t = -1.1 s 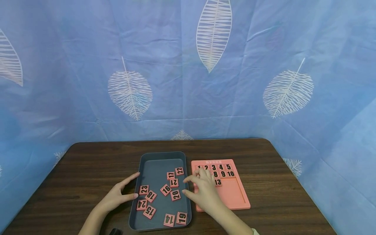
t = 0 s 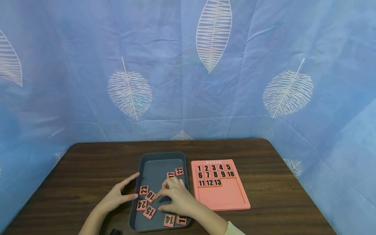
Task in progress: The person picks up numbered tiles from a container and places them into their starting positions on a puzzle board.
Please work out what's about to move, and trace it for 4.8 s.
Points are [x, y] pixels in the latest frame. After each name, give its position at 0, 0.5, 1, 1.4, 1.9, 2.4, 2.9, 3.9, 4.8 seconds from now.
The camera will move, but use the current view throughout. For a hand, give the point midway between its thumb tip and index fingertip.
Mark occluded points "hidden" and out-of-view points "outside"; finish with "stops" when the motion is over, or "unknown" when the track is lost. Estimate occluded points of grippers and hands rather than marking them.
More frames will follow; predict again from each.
pink number 14 tile: [169, 220] [169, 220] [169, 220] [169, 222] [170, 222] [173, 214] [188, 194] [226, 181] [226, 183]
right hand: [160, 205] [172, 203] [174, 217] [173, 219] [174, 221] [178, 215] [194, 198] [229, 184] [230, 187]

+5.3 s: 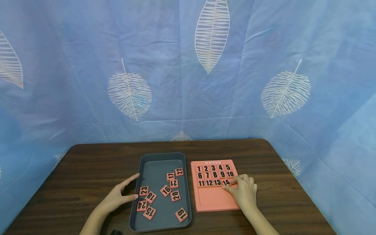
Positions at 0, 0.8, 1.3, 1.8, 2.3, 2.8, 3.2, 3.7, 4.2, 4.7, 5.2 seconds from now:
pink number 15 tile: [150, 213] [150, 213] [150, 213] [150, 213] [150, 213] [150, 213] [150, 212] [152, 211] [163, 201] [182, 191] [207, 185]
right hand: [231, 187] [232, 185] [212, 184] [177, 200] [160, 212] [155, 215] [155, 213] [156, 212] [169, 204] [187, 196] [211, 191]

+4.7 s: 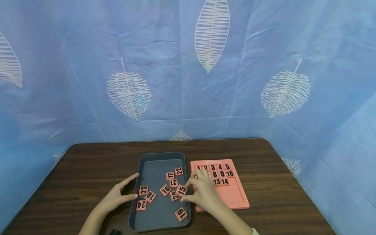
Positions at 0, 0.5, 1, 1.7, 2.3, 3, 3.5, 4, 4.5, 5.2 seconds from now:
pink number 15 tile: [182, 191] [206, 185] [225, 181] [235, 183] stops
right hand: [187, 196] [211, 190] [229, 186] [237, 186] [238, 183] [215, 179] [184, 184] [171, 190] [169, 193] [173, 190]

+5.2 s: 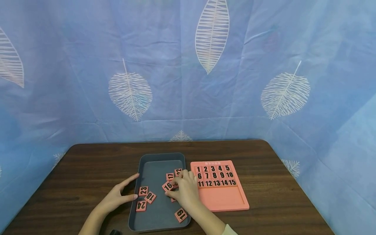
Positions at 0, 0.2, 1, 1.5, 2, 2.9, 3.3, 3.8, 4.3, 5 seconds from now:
pink number 16 tile: [168, 187] [173, 185] [200, 186] [209, 199] [207, 199] [202, 193] stops
right hand: [173, 190] [178, 189] [206, 190] [214, 193] [213, 200] [209, 193] [201, 180] [179, 172] [176, 176] [175, 178]

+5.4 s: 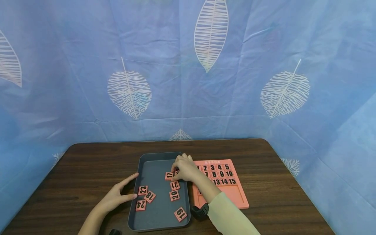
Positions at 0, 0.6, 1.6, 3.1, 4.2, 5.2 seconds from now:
pink number 17 tile: [169, 176] [178, 172] [211, 185] [210, 191] hidden [210, 191]
right hand: [176, 178] [184, 175] [215, 190] [216, 195] [182, 192] [156, 196]

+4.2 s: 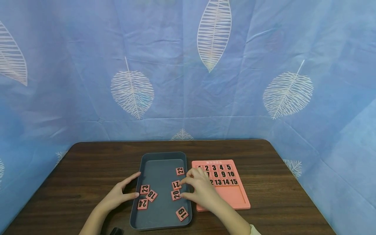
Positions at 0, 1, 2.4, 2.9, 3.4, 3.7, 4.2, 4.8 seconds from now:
pink number 18 tile: [152, 195] [152, 195] [157, 197] [173, 185] [191, 182] [201, 180] [213, 183] [224, 191]
right hand: [183, 191] [158, 195] [164, 199] [179, 189] [197, 185] [206, 184] [218, 188] [228, 196]

